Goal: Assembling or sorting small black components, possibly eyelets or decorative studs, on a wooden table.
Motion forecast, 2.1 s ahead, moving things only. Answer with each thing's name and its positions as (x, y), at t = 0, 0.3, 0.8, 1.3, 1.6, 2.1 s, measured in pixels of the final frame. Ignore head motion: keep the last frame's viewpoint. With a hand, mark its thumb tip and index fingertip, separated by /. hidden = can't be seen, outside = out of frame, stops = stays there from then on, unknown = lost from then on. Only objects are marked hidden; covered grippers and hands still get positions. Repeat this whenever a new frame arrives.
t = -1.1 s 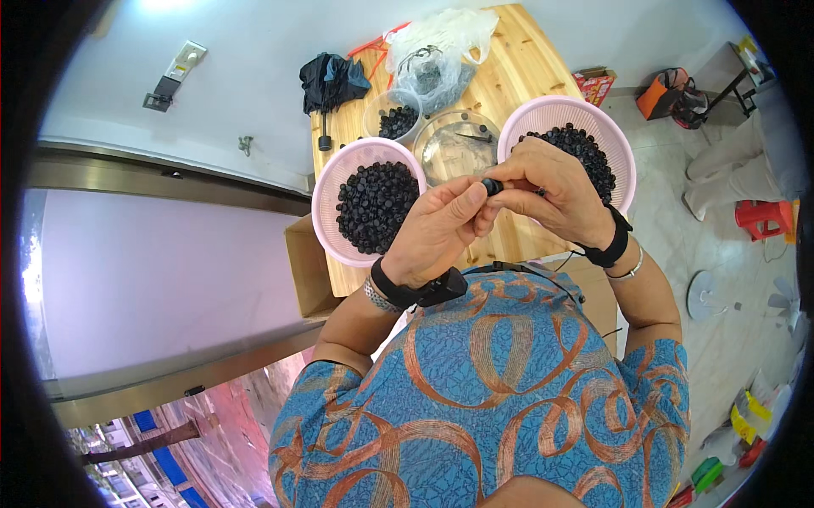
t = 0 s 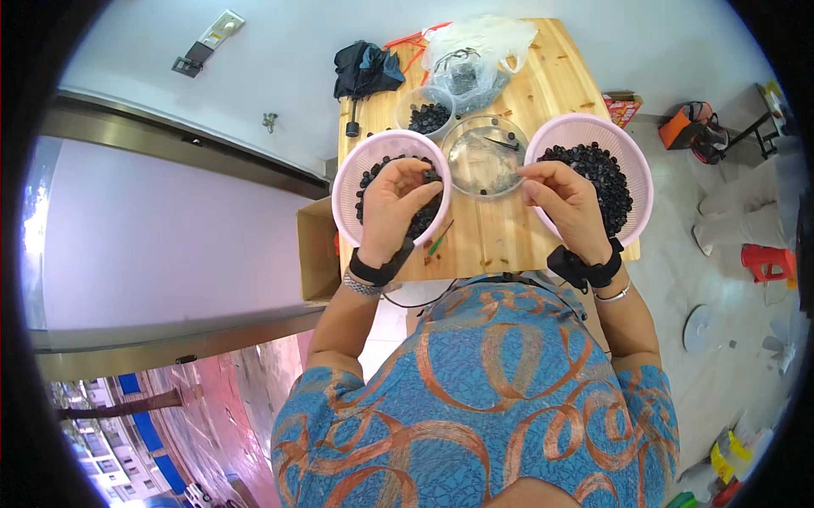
small black round component: (430, 177) (416, 178) (410, 186) (412, 191) (404, 184) (421, 178)
left hand: (437, 188)/(429, 169) (401, 178)/(429, 179) (394, 179)/(420, 184) (399, 182)/(422, 193) (393, 178)/(414, 189) (408, 169)/(427, 183)
right hand: (530, 189)/(521, 173) (469, 197)/(461, 174) (423, 202)/(412, 174) (414, 201)/(406, 180) (412, 192)/(400, 177) (424, 190)/(421, 175)

